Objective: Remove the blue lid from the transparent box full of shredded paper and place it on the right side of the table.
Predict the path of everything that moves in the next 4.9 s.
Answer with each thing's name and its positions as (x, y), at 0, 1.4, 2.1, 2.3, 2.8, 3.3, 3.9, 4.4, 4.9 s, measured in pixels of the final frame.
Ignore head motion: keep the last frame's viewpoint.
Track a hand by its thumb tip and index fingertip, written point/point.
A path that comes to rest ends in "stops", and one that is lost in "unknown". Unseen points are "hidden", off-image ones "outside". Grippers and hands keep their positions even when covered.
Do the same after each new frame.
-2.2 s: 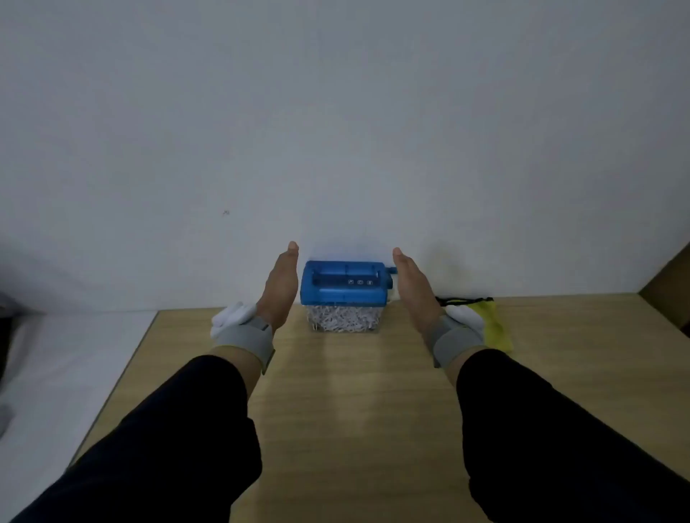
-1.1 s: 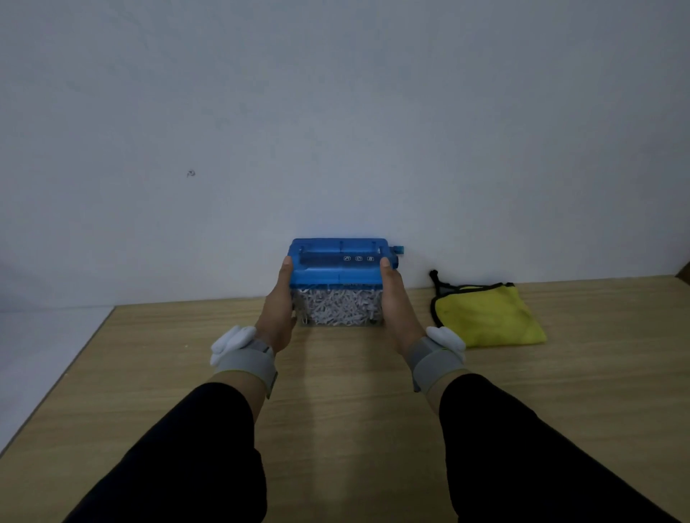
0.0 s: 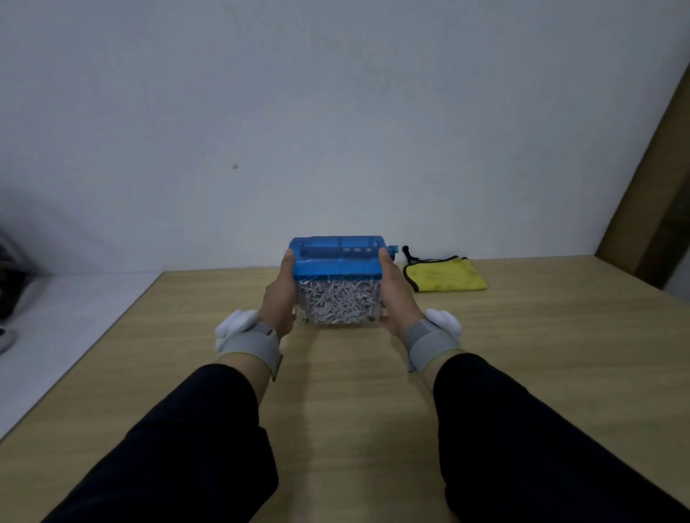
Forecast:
blue shredder lid: (339, 257) (345, 293) (340, 290) (340, 290) (340, 290) (344, 292) (345, 292) (345, 286) (355, 275)
transparent plastic box: (340, 300) (346, 341) stops
bunch of shredded paper: (340, 301) (346, 343) (348, 337) stops
left hand: (291, 249)/(299, 272) (295, 288)/(307, 307) (355, 299)/(330, 248) (346, 299)/(329, 257) (343, 306)/(315, 261) (334, 305)/(296, 265) (334, 306)/(300, 280) (333, 298)/(299, 273) (345, 284)/(311, 266)
right hand: (381, 246)/(378, 256) (396, 279)/(388, 291) (332, 277)/(343, 253) (332, 284)/(337, 263) (345, 299)/(357, 269) (361, 304)/(389, 270) (359, 315)/(394, 273) (357, 308)/(395, 266) (369, 294)/(408, 254)

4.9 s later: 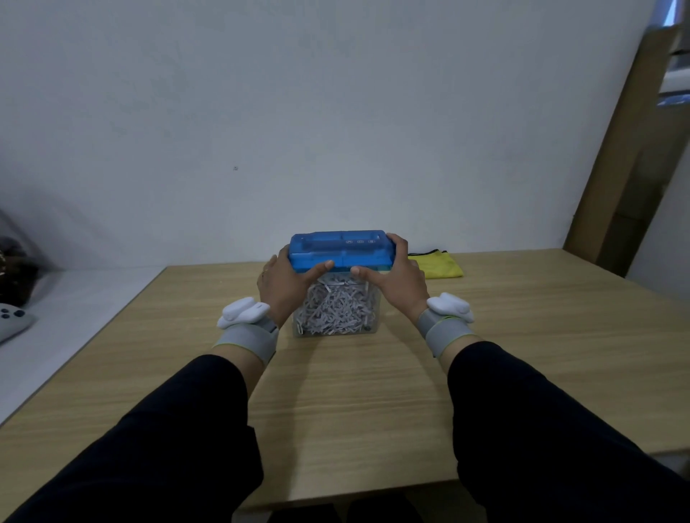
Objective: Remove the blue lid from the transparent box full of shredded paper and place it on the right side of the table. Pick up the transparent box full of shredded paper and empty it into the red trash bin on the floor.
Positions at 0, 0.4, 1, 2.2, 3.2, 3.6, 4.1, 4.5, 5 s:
blue shredder lid: (341, 250) (378, 244) (488, 266) (513, 317) (510, 322) stops
left hand: (332, 258)/(303, 247) (374, 252)/(346, 240) (475, 274)/(446, 255) (502, 328)/(467, 303) (499, 333)/(463, 310) (498, 334)/(463, 311) (495, 331)/(451, 303) (475, 310)/(434, 266) (406, 283)/(372, 234)
right hand: (352, 267)/(387, 235) (393, 262)/(428, 231) (498, 285)/(537, 257) (520, 338)/(559, 313) (519, 343)/(557, 315) (519, 344)/(556, 314) (519, 342)/(556, 314) (490, 303)/(523, 275) (406, 273)/(424, 243)

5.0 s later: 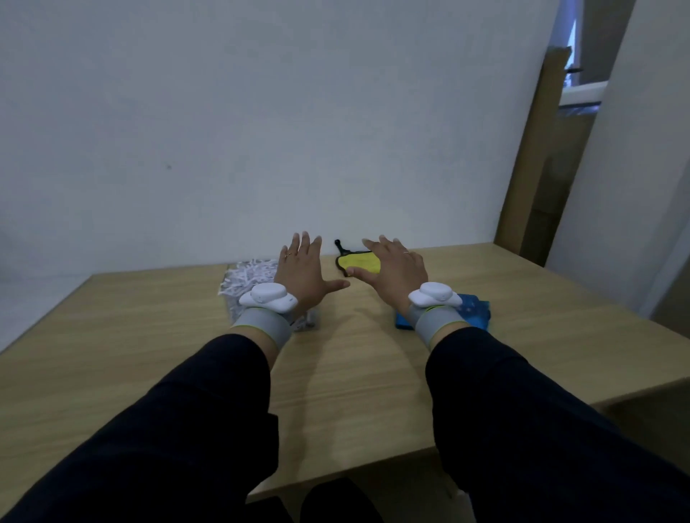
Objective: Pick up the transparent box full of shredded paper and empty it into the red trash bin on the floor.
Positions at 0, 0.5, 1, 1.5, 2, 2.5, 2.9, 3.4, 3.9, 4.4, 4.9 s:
transparent plastic box: (264, 295) (264, 295) (264, 295) (274, 298) (281, 296) (334, 269) (407, 256) (521, 271) outside outside outside
bunch of shredded paper: (254, 280) (254, 280) (254, 280) (273, 293) (280, 291) (334, 264) (408, 250) (524, 265) outside outside outside
left hand: (346, 277)/(312, 231) (282, 286)/(242, 241) (264, 305)/(209, 269) (265, 298)/(226, 280) (274, 291)/(246, 269) (328, 259)/(300, 239) (401, 246)/(375, 231) (519, 260)/(491, 242) outside/(657, 286) outside outside/(680, 457)
right hand: (345, 268)/(363, 239) (286, 283)/(311, 249) (285, 296)/(329, 267) (281, 297)/(310, 285) (289, 290)/(321, 274) (346, 263)/(371, 250) (419, 251)/(442, 241) (537, 267)/(565, 257) outside outside outside

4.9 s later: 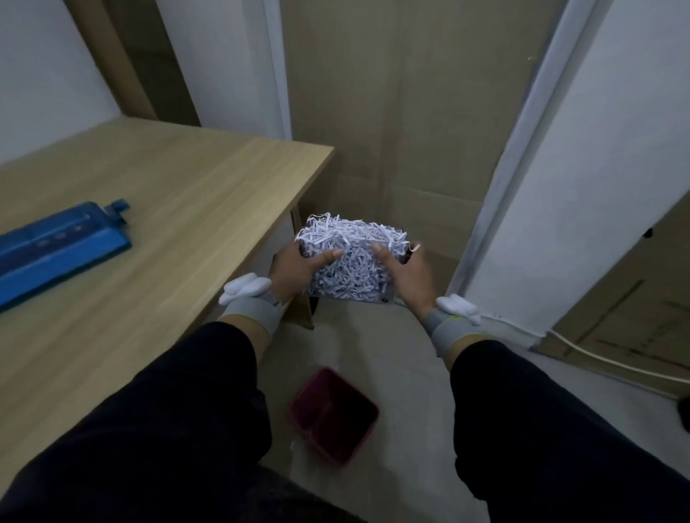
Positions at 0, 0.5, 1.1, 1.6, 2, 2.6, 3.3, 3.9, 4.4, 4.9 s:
transparent plastic box: (353, 262) (336, 327) (325, 377) (324, 397) (322, 400) (315, 414) (317, 419) stops
bunch of shredded paper: (353, 258) (336, 322) (326, 373) (326, 391) (323, 398) (316, 415) (317, 421) (318, 422) (327, 417) (333, 423)
left hand: (344, 252)/(325, 241) (325, 310)/(307, 298) (316, 352)/(302, 344) (310, 365)/(303, 373) (311, 365)/(305, 375) (309, 375)/(301, 394) (309, 381)/(299, 401) (311, 384)/(302, 403) (310, 388)/(306, 404) (313, 378)/(308, 400)
right hand: (375, 246)/(398, 255) (358, 312)/(376, 318) (354, 351)/(371, 366) (355, 362)/(343, 377) (359, 369)/(345, 393) (356, 386)/(357, 423) (356, 386)/(343, 404) (355, 386)/(346, 407) (359, 391)/(351, 411) (361, 388)/(352, 418)

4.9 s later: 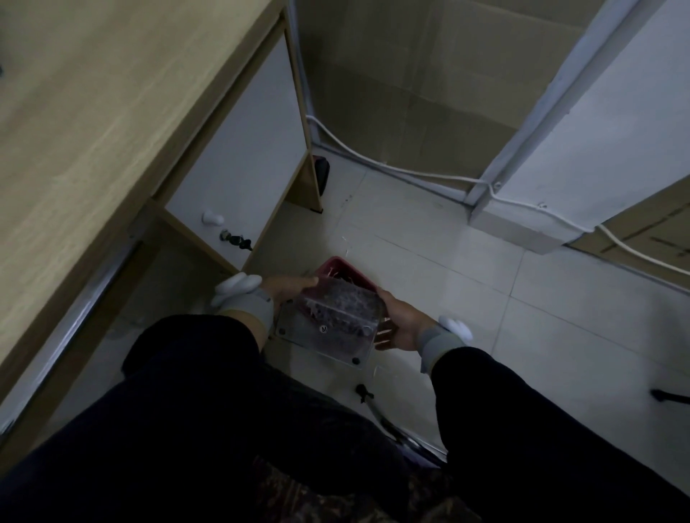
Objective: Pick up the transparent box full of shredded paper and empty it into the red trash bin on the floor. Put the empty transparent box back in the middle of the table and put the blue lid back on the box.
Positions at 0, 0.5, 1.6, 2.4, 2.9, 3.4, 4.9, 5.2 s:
transparent plastic box: (331, 320) (338, 298) (353, 210) (363, 59) outside hidden hidden outside
left hand: (321, 277)/(315, 298) (325, 257)/(313, 262) (326, 191)/(306, 155) (294, 20)/outside outside unknown
right hand: (377, 286)/(365, 316) (367, 270)/(355, 291) (374, 188)/(426, 157) outside outside unknown

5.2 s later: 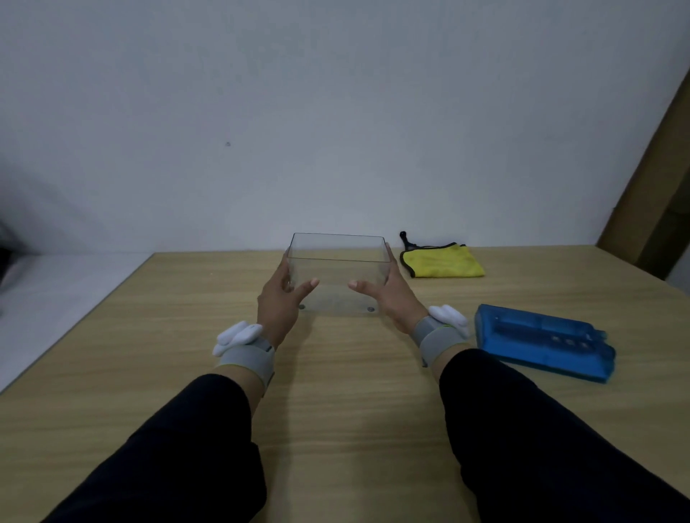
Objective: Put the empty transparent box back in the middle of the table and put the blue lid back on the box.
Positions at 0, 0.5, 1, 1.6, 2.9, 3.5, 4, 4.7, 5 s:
blue shredder lid: (543, 342) (543, 342) (543, 342) (543, 342) (543, 342) (542, 342) (536, 336) (479, 265) (421, 239)
left hand: (315, 281)/(290, 251) (315, 289)/(291, 255) (314, 288)/(290, 259) (324, 298)/(270, 267) (481, 349)/(427, 294) (532, 350)/(481, 302) (521, 350)/(484, 304) (462, 279)/(435, 242) (400, 254)/(375, 219)
right hand: (346, 287)/(382, 244) (344, 292)/(377, 251) (345, 290)/(379, 251) (353, 301)/(397, 265) (504, 351)/(549, 311) (561, 363)/(595, 335) (546, 358)/(586, 328) (491, 282)/(533, 251) (430, 255)/(469, 222)

